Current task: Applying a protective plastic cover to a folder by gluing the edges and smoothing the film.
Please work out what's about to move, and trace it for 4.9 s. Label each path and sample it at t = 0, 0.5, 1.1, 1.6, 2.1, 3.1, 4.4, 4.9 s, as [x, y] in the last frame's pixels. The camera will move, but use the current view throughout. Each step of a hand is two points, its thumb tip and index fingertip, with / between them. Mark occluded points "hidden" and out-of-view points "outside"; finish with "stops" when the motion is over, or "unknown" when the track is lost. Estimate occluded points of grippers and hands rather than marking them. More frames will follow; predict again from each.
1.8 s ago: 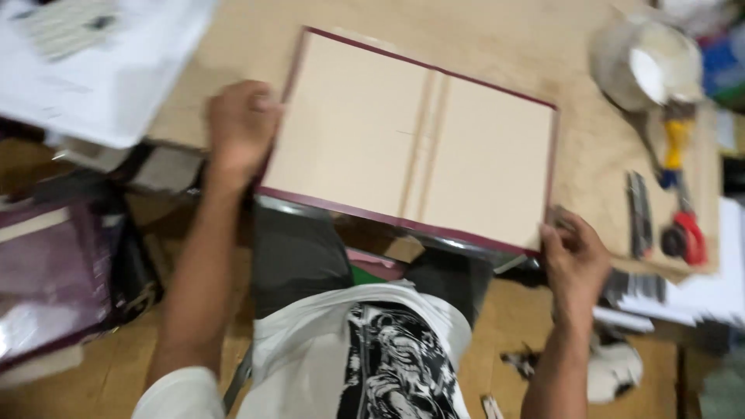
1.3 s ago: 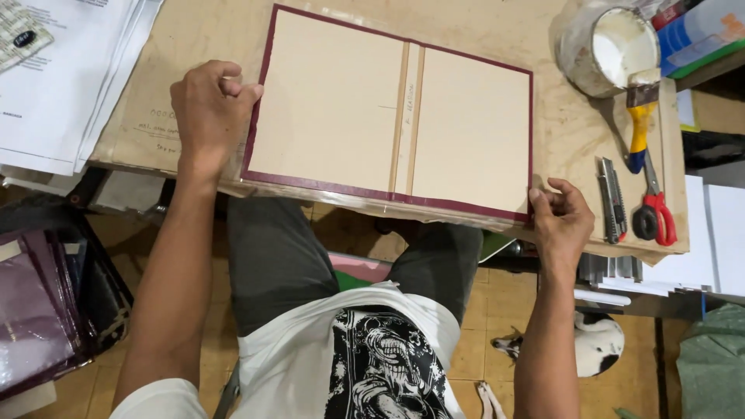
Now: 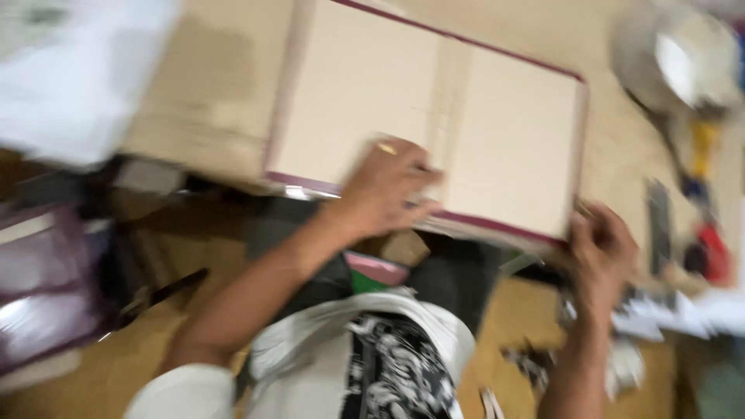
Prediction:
paintbrush with yellow and blue handle: [702, 151] [702, 151] [702, 151] [702, 151] [702, 151] [714, 132] outside outside
left hand: [438, 207]/[439, 181] [283, 113]/[248, 73] [291, 100]/[265, 71] [279, 102]/[264, 80] [285, 96]/[259, 80] [426, 158]/[434, 130] [649, 53]/[621, 61] [648, 32]/[644, 36]
right hand: [579, 217]/[586, 208] [575, 217]/[582, 207] [575, 209]/[585, 203] [577, 219]/[590, 207] [579, 209]/[593, 201] [731, 131]/[694, 133] outside outside

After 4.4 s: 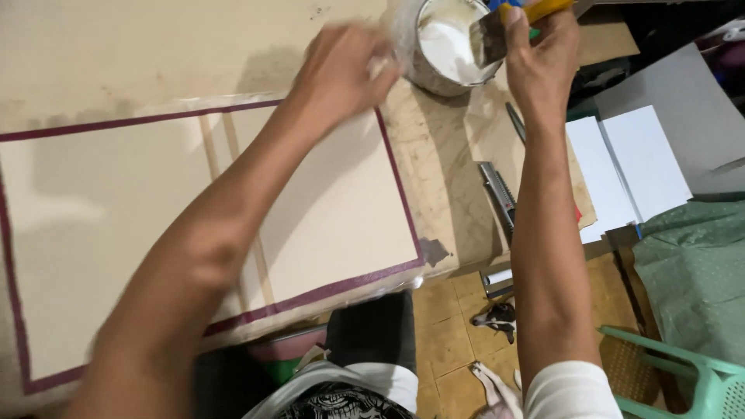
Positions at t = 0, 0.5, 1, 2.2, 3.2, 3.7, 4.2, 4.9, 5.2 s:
paintbrush with yellow and blue handle: [533, 14] [534, 52] [568, 105] [449, 318] [326, 331] [261, 414] outside [287, 355] [228, 352]
left hand: [394, 59]/[374, 74] [416, 13]/[414, 19] [371, 91]/[355, 70] [293, 294]/[262, 215] [250, 297]/[241, 226] [254, 295]/[235, 205] [218, 311]/[217, 213] [160, 323]/[142, 227] [156, 324]/[153, 224]
right hand: [518, 11]/[522, 19] [504, 60]/[528, 55] [535, 104]/[555, 96] [441, 345]/[421, 325] [325, 359]/[313, 364] outside outside [251, 393]/[256, 357] [200, 380]/[180, 361]

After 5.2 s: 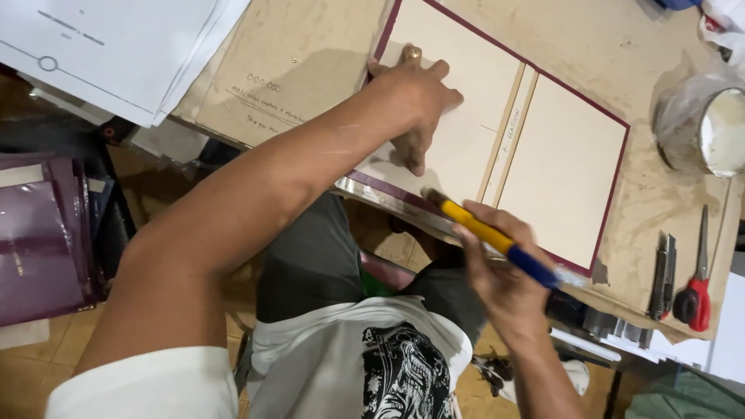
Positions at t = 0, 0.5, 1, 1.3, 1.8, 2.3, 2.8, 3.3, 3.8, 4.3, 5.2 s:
paintbrush with yellow and blue handle: [484, 233] [364, 297] [387, 199] [407, 204] [295, 246] [365, 245] [484, 294] [491, 339] [613, 310] [534, 339] [695, 189]
left hand: [416, 179]/[447, 109] [424, 180]/[449, 101] [422, 178]/[452, 96] [422, 178]/[448, 99] [420, 183]/[443, 101] [422, 182]/[438, 101] [485, 182]/[460, 88] [481, 181]/[509, 132] [514, 229]/[525, 163] [513, 220]/[529, 160] [466, 250]/[500, 225]
right hand: [459, 237]/[483, 214] [371, 296]/[354, 291] [374, 207]/[378, 191] [385, 201]/[390, 180] [294, 272]/[287, 273] [383, 251]/[358, 253] [484, 308]/[463, 296] [491, 360]/[462, 321] [595, 305]/[596, 304] [558, 279]/[566, 271] [713, 195]/[662, 181]

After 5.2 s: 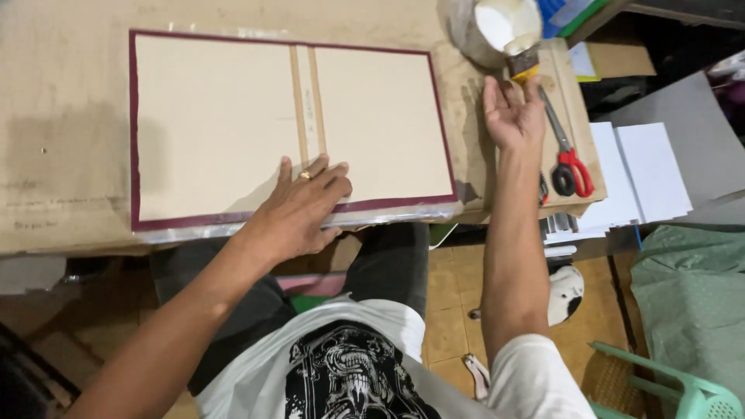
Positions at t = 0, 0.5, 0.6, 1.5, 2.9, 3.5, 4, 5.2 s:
left hand: [332, 234]/[348, 197] [331, 211]/[345, 193] [330, 211]/[344, 187] [387, 208]/[371, 145] [364, 210]/[344, 133] [347, 193]/[330, 134] [335, 206]/[326, 147] [314, 205]/[305, 154]
right hand: [541, 75]/[507, 83] [451, 211]/[456, 181] [440, 220]/[449, 180] [433, 180]/[417, 159] [395, 173]/[387, 140] [347, 204]/[362, 137] [296, 202]/[292, 163] [343, 198]/[352, 156]

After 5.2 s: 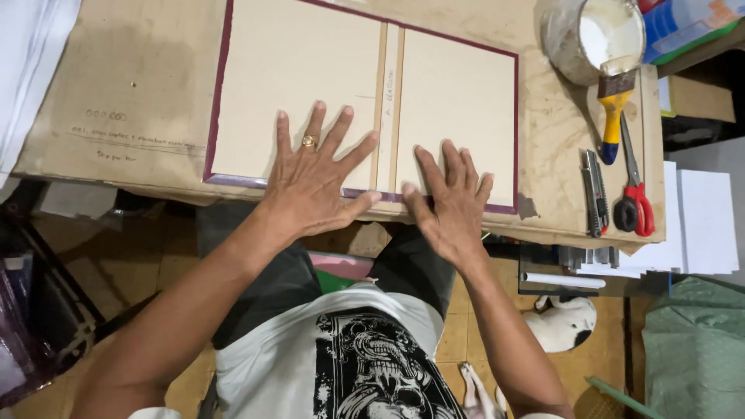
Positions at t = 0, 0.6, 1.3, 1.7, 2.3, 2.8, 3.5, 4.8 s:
left hand: [378, 192]/[374, 138] [370, 189]/[373, 132] [333, 178]/[331, 119] [317, 191]/[311, 119] [284, 177]/[284, 122] [225, 172]/[236, 129] [227, 167]/[235, 123] [326, 166]/[329, 111]
right hand: [402, 190]/[417, 149] [393, 194]/[414, 143] [346, 185]/[338, 144] [317, 202]/[328, 133] [316, 183]/[308, 137] [314, 185]/[309, 141] [288, 173]/[298, 130] [288, 206]/[279, 157]

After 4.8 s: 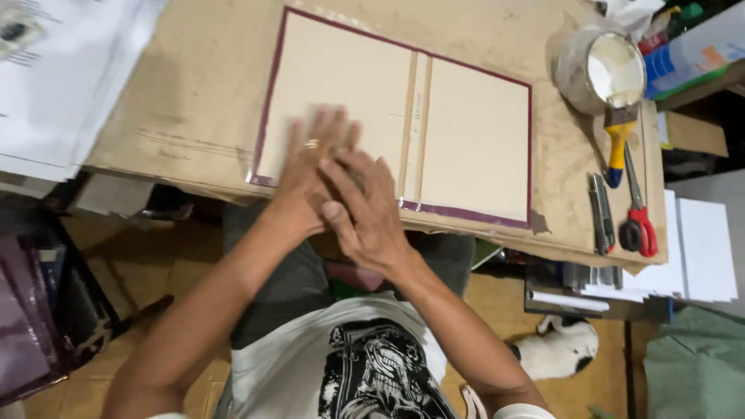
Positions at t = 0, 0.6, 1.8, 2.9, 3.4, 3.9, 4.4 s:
left hand: [358, 174]/[364, 124] [393, 214]/[402, 129] [441, 196]/[430, 143] [285, 168]/[296, 123] [376, 200]/[364, 138] [379, 192]/[366, 136] [404, 200]/[368, 119]
right hand: [328, 206]/[322, 162] [391, 185]/[395, 117] [518, 219]/[524, 181] [526, 210]/[522, 185] [390, 219]/[401, 168] [390, 187]/[387, 150] [420, 196]/[424, 154]

